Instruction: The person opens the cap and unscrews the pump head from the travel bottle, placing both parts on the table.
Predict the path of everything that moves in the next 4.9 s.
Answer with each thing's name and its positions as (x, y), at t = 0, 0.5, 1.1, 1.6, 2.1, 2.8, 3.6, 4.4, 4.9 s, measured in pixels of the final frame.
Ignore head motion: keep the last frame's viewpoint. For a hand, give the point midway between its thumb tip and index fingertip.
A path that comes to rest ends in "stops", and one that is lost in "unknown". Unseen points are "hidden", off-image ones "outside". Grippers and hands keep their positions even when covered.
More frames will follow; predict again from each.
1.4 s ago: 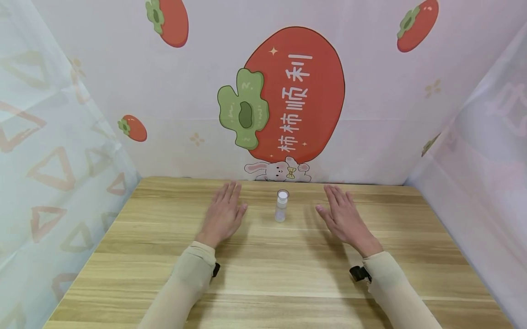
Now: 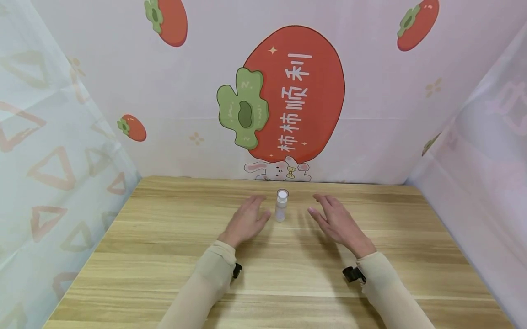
small clear travel bottle: (281, 213) (281, 213) (280, 211) (280, 211) (279, 210) (275, 208) (271, 209) (275, 215) (278, 217)
clear plastic cap: (282, 196) (282, 196) (282, 196) (282, 196) (281, 197) (285, 197) (291, 202) (296, 212) (298, 213)
white pump head: (282, 200) (282, 200) (282, 199) (282, 200) (281, 200) (282, 200) (286, 203) (291, 212) (293, 214)
left hand: (265, 204) (274, 207) (279, 207) (279, 206) (280, 205) (280, 205) (279, 208) (280, 215) (281, 216)
right hand: (308, 203) (303, 205) (300, 207) (300, 207) (301, 208) (300, 209) (294, 209) (289, 212) (287, 217)

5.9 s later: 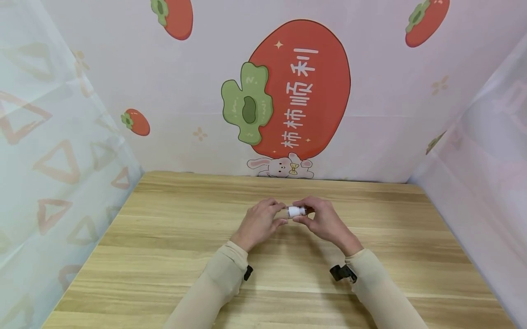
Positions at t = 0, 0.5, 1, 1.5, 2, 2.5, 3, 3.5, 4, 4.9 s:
small clear travel bottle: (281, 214) (281, 213) (281, 216) (279, 214) (273, 216) stops
clear plastic cap: (301, 211) (302, 210) (302, 213) (305, 210) (309, 209) (313, 208) (314, 208) (305, 209) (297, 209) (294, 208)
white pump head: (296, 211) (296, 211) (296, 213) (294, 211) (288, 212) (284, 211) stops
left hand: (283, 215) (284, 215) (284, 217) (282, 216) (277, 218) stops
right hand: (289, 214) (290, 213) (291, 215) (293, 214) (299, 210) (303, 208) (305, 208) (297, 207) (289, 209) (286, 211)

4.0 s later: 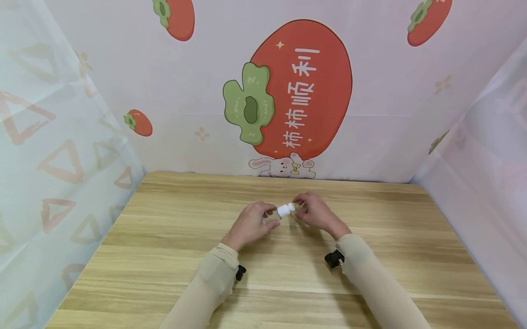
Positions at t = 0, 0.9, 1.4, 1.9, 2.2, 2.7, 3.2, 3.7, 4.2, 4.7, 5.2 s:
small clear travel bottle: (272, 217) (271, 217) (272, 218) (276, 218) (278, 217) (282, 218) stops
white pump head: (286, 210) (284, 210) (286, 211) (289, 211) (292, 212) (297, 215) (298, 215) stops
left hand: (275, 217) (275, 218) (275, 219) (278, 219) (281, 219) (284, 219) stops

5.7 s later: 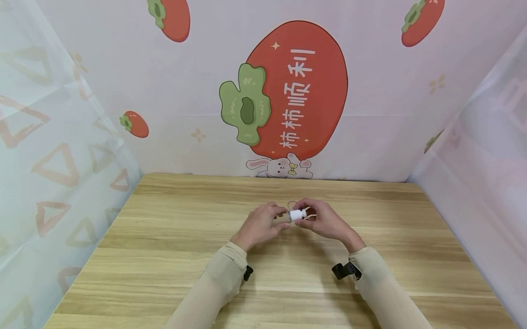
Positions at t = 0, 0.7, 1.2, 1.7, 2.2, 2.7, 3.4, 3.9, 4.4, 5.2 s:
white pump head: (297, 215) (298, 214) (299, 215) (301, 215) (307, 214) (316, 211) stops
right hand: (290, 218) (290, 212) (291, 216) (293, 217) (298, 215) (308, 213) stops

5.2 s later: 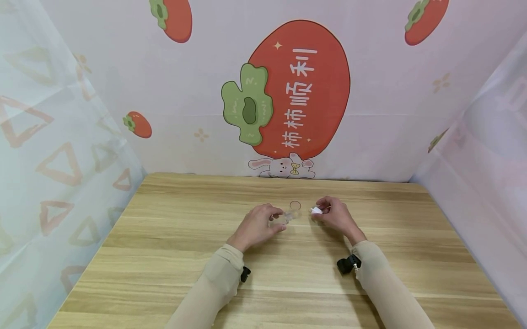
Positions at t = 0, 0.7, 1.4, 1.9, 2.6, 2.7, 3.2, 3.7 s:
small clear travel bottle: (279, 219) (274, 216) (266, 209) (266, 207) stops
left hand: (281, 221) (277, 216) (268, 209) (267, 207) (264, 205) stops

